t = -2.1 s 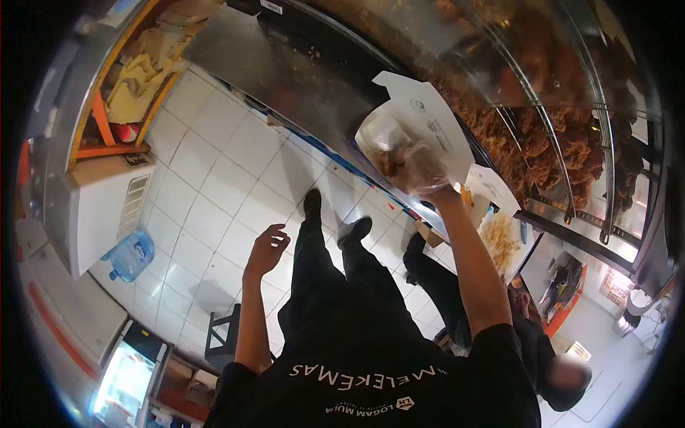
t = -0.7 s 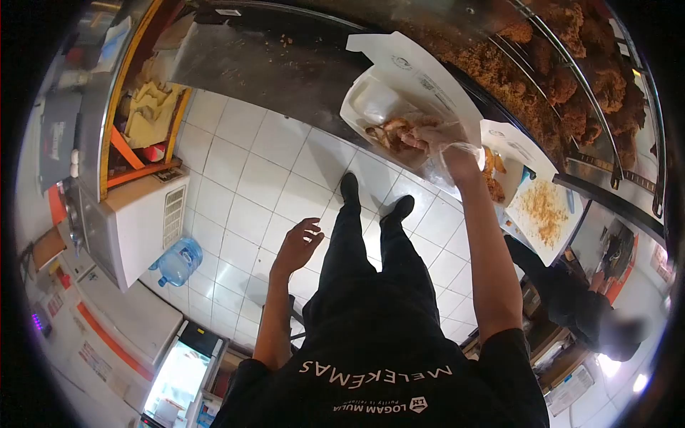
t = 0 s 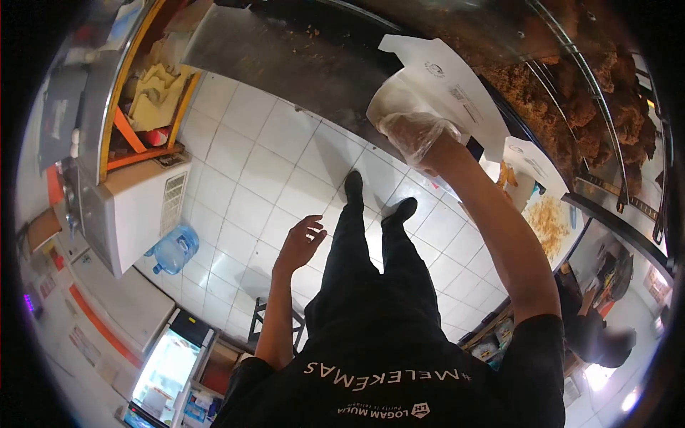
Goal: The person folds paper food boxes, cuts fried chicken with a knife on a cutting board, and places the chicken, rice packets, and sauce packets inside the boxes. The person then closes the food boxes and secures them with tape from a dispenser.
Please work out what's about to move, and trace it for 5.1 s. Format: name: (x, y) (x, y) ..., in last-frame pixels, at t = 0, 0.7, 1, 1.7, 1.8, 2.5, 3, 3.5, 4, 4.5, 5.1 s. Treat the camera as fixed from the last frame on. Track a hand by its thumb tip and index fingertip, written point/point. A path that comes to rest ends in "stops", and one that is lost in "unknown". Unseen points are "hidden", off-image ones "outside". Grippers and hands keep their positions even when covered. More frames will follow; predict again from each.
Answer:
white paper food box: (433, 98) (433, 98) (433, 98) (430, 121) (442, 127) (600, 263) (611, 245) (626, 277) (626, 277) (626, 277) hidden
white paper food box: (522, 171) (522, 171) (522, 171) (523, 187) (524, 194) (597, 301) (617, 269) (627, 276) (627, 276) hidden hidden
cut fried chicken pieces: (411, 142) (413, 146) (421, 144) (443, 145) (453, 151) (581, 229) (607, 251) (615, 276) (615, 276) (615, 276) hidden
left hand: (324, 233)/(321, 218) (321, 232)/(318, 218) (322, 234)/(320, 218) (483, 161)/(472, 152) (481, 159)/(477, 153) (592, 272)/(593, 267) (601, 264)/(604, 257) (522, 269)/(522, 251) (591, 273)/(608, 254) (614, 235)/(622, 227) (447, 282)/(442, 269)
right hand: (407, 143)/(401, 134) (427, 151)/(425, 147) (429, 145)/(426, 145) (532, 254)/(523, 255) (534, 265)/(526, 262) (518, 312)/(516, 307) (551, 303)/(549, 296) (560, 188)/(562, 182) (597, 231)/(595, 223) (591, 294)/(604, 290) (582, 152)/(594, 133)

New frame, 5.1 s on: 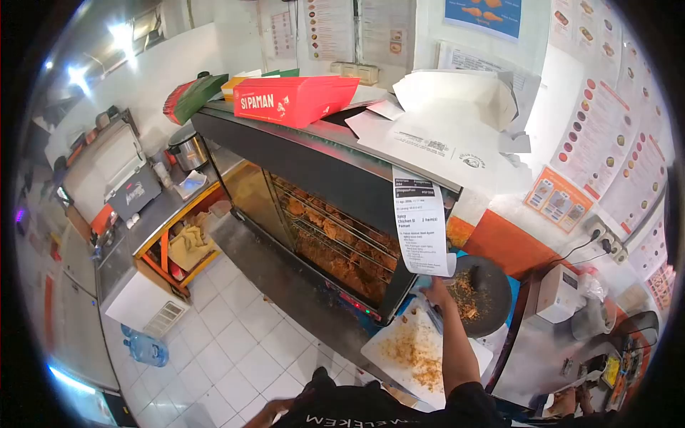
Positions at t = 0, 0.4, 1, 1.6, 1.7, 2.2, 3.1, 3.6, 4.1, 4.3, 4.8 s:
stack of red paper boxes: (291, 101) (291, 101) (293, 100) (284, 100) (274, 99) (278, 102) (287, 95) stops
red Si Paman paper box: hidden hidden hidden hidden hidden (292, 47) (221, 244) (275, 322) (222, 315) (229, 287) (235, 291)
red Si Paman paper box: hidden hidden hidden hidden hidden hidden hidden hidden (276, 326) (286, 311) (289, 319)
left hand: (311, 396)/(314, 393) (262, 322)/(268, 318) (273, 76)/(280, 82) (281, 82)/(295, 87) (275, 81)/(286, 82) (285, 30)/(294, 24) (190, 308)/(207, 299) (259, 357)/(268, 354) (237, 337)/(239, 321) (232, 315)/(237, 299) (230, 283)/(229, 279)
right hand: (426, 286)/(432, 266) (431, 290)/(433, 288) (343, 363)/(350, 361) (297, 328)/(311, 315) (266, 286)/(281, 265) (257, 108)/(265, 79) (185, 398)/(334, 387) (274, 398)/(311, 377) (269, 347)/(277, 339) (267, 335)/(279, 329) (268, 335)/(275, 333)

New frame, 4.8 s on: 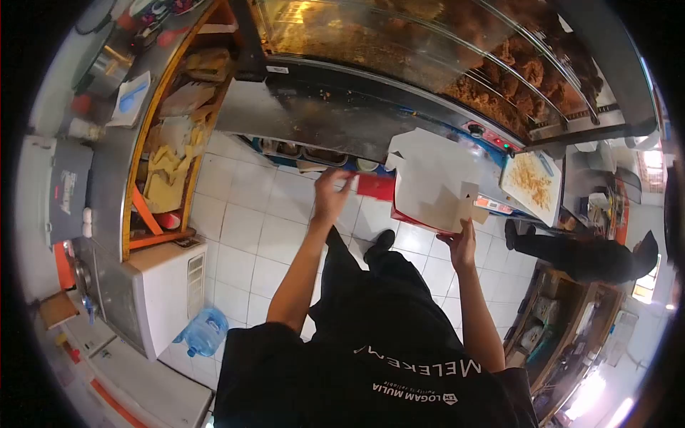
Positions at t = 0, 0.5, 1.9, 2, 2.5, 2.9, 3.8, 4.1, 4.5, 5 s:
red Si Paman paper box: (375, 185) (320, 258) (371, 232) (360, 242) (357, 273) (358, 250) (486, 174) (488, 167) (493, 166) (496, 159)
red Si Paman paper box: (433, 182) (393, 145) (368, 133) (368, 133) (368, 133) (368, 133) (368, 133) (368, 133) (348, 144) (381, 153)
left hand: (352, 179)/(347, 174) (282, 230)/(282, 224) (361, 261)/(357, 242) (350, 255)/(356, 230) (344, 268)/(351, 213) (282, 277)/(290, 235) (504, 194)/(496, 194) (466, 217)/(470, 216) (380, 197)/(379, 179) (432, 193)/(420, 190)
right hand: (463, 218)/(456, 209) (425, 185)/(418, 181) (404, 216)/(409, 179) (404, 228)/(409, 184) (364, 315)/(375, 263) (437, 241)/(411, 214) (480, 211)/(502, 188) (502, 205)/(499, 188) (493, 195)/(493, 190) (444, 223)/(434, 192)

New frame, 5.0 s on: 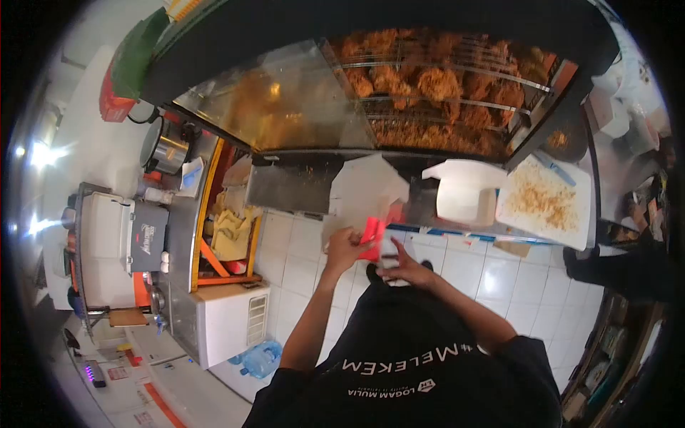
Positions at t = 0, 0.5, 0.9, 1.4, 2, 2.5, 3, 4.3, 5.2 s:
red Si Paman paper box: (364, 209) (296, 218) (284, 241) (307, 256) (272, 259) (258, 251) (233, 239) (361, 197) (394, 177)
red Si Paman paper box: hidden (361, 218) (367, 204) (367, 204) (367, 204) (367, 204) (367, 204) (273, 275) (283, 248)
left hand: (370, 243)/(360, 242) (276, 237)/(277, 232) (248, 258)/(247, 237) (266, 276)/(274, 251) (215, 283)/(220, 269) (226, 254)/(238, 249) (230, 265)/(242, 263) (277, 296)/(276, 296) (255, 271)/(256, 250)
right hand: (383, 269)/(392, 240) (377, 254)/(381, 247) (384, 247)/(396, 244) (293, 264)/(296, 250) (271, 276)/(277, 247) (249, 297)/(236, 276) (248, 274)/(239, 255) (370, 224)/(366, 232) (280, 252)/(282, 242)

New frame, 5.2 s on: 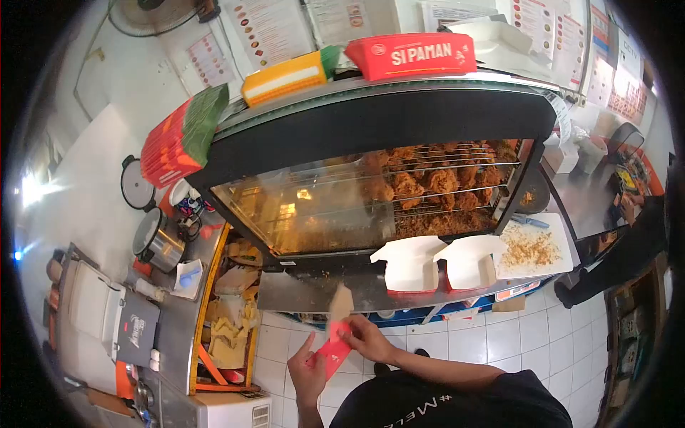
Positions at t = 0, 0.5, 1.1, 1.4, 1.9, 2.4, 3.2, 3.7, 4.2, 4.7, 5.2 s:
red Si Paman paper box: (336, 334) (344, 341) (352, 332) (340, 334) (325, 297) (354, 277) (359, 271) stops
left hand: (317, 355)/(315, 336) (314, 360)/(308, 351) (328, 337)/(329, 330) (339, 333)/(338, 326) (322, 330)/(323, 330) (339, 294)/(338, 296) (319, 369)/(309, 357) (250, 408)/(246, 407) (245, 405)/(249, 407) (205, 390)/(210, 393) (197, 391)/(203, 395)
right hand: (341, 335)/(337, 327) (380, 332)/(365, 312) (386, 352)/(373, 334) (370, 336)/(359, 322) (443, 302)/(444, 299) (483, 278)/(491, 271) (386, 325)/(385, 321) (264, 350)/(265, 343) (139, 309)/(140, 307) (122, 329)/(125, 328) (129, 346)/(133, 344)

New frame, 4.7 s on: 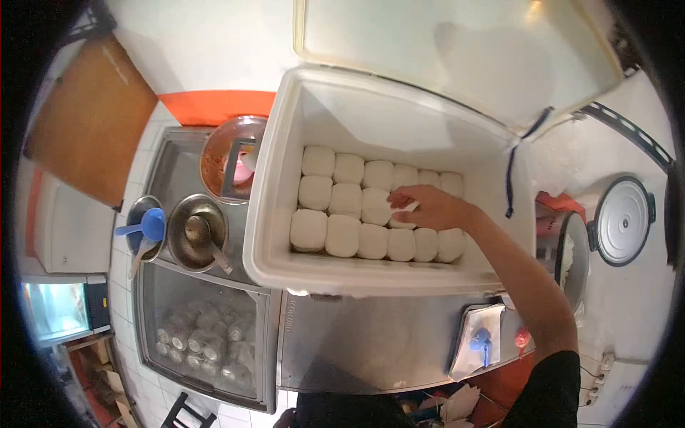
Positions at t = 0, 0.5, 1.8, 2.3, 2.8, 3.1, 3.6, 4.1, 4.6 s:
white wrapped rice packet: (342, 235) (337, 232) (309, 372) (327, 386) outside outside outside outside outside
white wrapped rice packet: (308, 230) (308, 230) (334, 367) (343, 378) outside outside outside outside outside
white wrapped rice packet: (451, 245) (451, 245) (448, 239) (480, 233) outside outside outside stops
left hand: (303, 404)/(297, 398) (298, 406)/(291, 398) (336, 395)/(321, 343) (336, 404)/(331, 360) outside outside outside outside outside
right hand: (393, 219)/(391, 202) (335, 255)/(342, 229) (448, 250)/(434, 231) (483, 259)/(485, 230) outside outside outside outside outside

